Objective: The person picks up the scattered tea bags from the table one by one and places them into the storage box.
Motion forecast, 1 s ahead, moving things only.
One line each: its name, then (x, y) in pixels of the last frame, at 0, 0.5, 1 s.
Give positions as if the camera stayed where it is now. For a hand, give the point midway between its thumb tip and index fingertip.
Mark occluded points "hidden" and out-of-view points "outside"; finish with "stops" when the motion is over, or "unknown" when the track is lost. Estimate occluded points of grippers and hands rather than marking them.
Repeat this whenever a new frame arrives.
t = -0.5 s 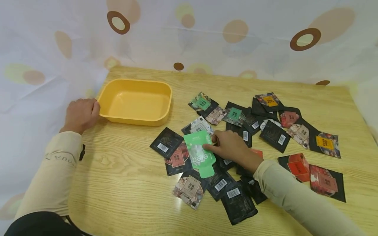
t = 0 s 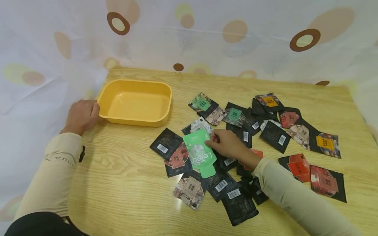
bright green pouch: (200, 152) (189, 120) (148, 92)
right hand: (212, 143) (202, 111) (166, 88)

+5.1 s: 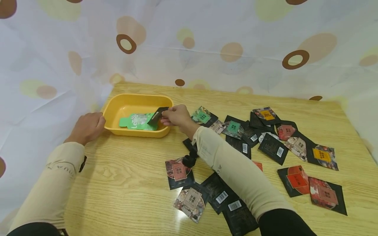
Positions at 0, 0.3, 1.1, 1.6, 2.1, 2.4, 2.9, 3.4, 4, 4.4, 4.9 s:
tea bag with coral red label: (179, 173) (179, 173) (179, 173) (179, 172) (178, 171) (174, 168) (161, 141) (158, 115) (150, 113) stops
right hand: (169, 113) (175, 114) (180, 159) (181, 164) (181, 161) (181, 157) (177, 134) (171, 113) (163, 109) (169, 117) (191, 153)

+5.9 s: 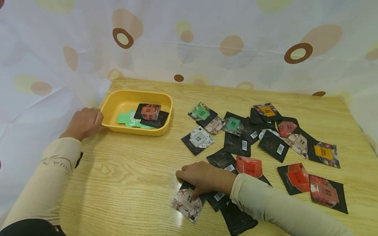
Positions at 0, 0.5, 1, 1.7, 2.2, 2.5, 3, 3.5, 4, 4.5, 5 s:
tea bag with beige label: (188, 202) (180, 196) (172, 185) (158, 121) (146, 112) (143, 112) (136, 111) stops
tea bag with white label: (197, 140) (197, 140) (197, 140) (197, 140) (197, 140) (197, 140) (197, 140) (197, 140) (195, 142) (194, 144) (184, 114)
right hand: (192, 188) (190, 186) (182, 173) (174, 117) (162, 108) (157, 107) (167, 108) (202, 125) (205, 137) (204, 134) (199, 110)

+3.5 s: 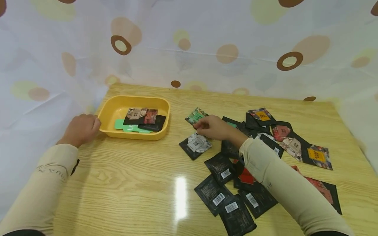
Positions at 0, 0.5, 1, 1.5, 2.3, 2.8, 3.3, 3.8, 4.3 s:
tea bag with white label: (196, 145) (193, 145) (193, 148) (182, 119) (146, 122) (128, 122) stops
right hand: (199, 129) (202, 141) (201, 138) (196, 114) (160, 116) (168, 115) (212, 111) (203, 115) (205, 113)

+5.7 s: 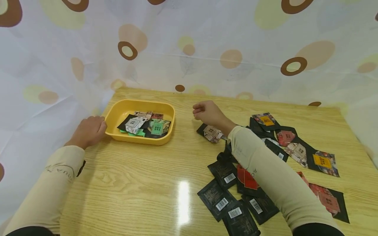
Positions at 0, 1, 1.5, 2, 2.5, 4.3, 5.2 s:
tea bag with pale pink label: (210, 132) (210, 132) (192, 115) (162, 121) (161, 124) stops
black tea bag with white label and barcode: (223, 172) (223, 172) (223, 172) (223, 172) hidden (226, 166) (158, 122)
right hand: (198, 112) (216, 126) (204, 112) (177, 116) (181, 115) (221, 158) (171, 122)

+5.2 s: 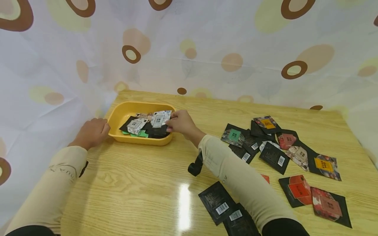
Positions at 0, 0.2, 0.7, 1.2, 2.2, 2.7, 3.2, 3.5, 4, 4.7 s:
black tea bag with white label and barcode: (159, 123) (149, 125) (142, 128) stops
black tea bag with barcode: (217, 202) (217, 202) (217, 202) (217, 202) (177, 136) (152, 123) (149, 118) stops
black tea bag with barcode: (242, 154) (242, 154) (242, 154) (242, 154) (242, 154) (242, 154) (242, 154) (242, 154) (236, 154) (236, 148)
right hand: (172, 123) (160, 125) (171, 129) (211, 178) (187, 137) (166, 122) (188, 128) (233, 133) (241, 151) (239, 152)

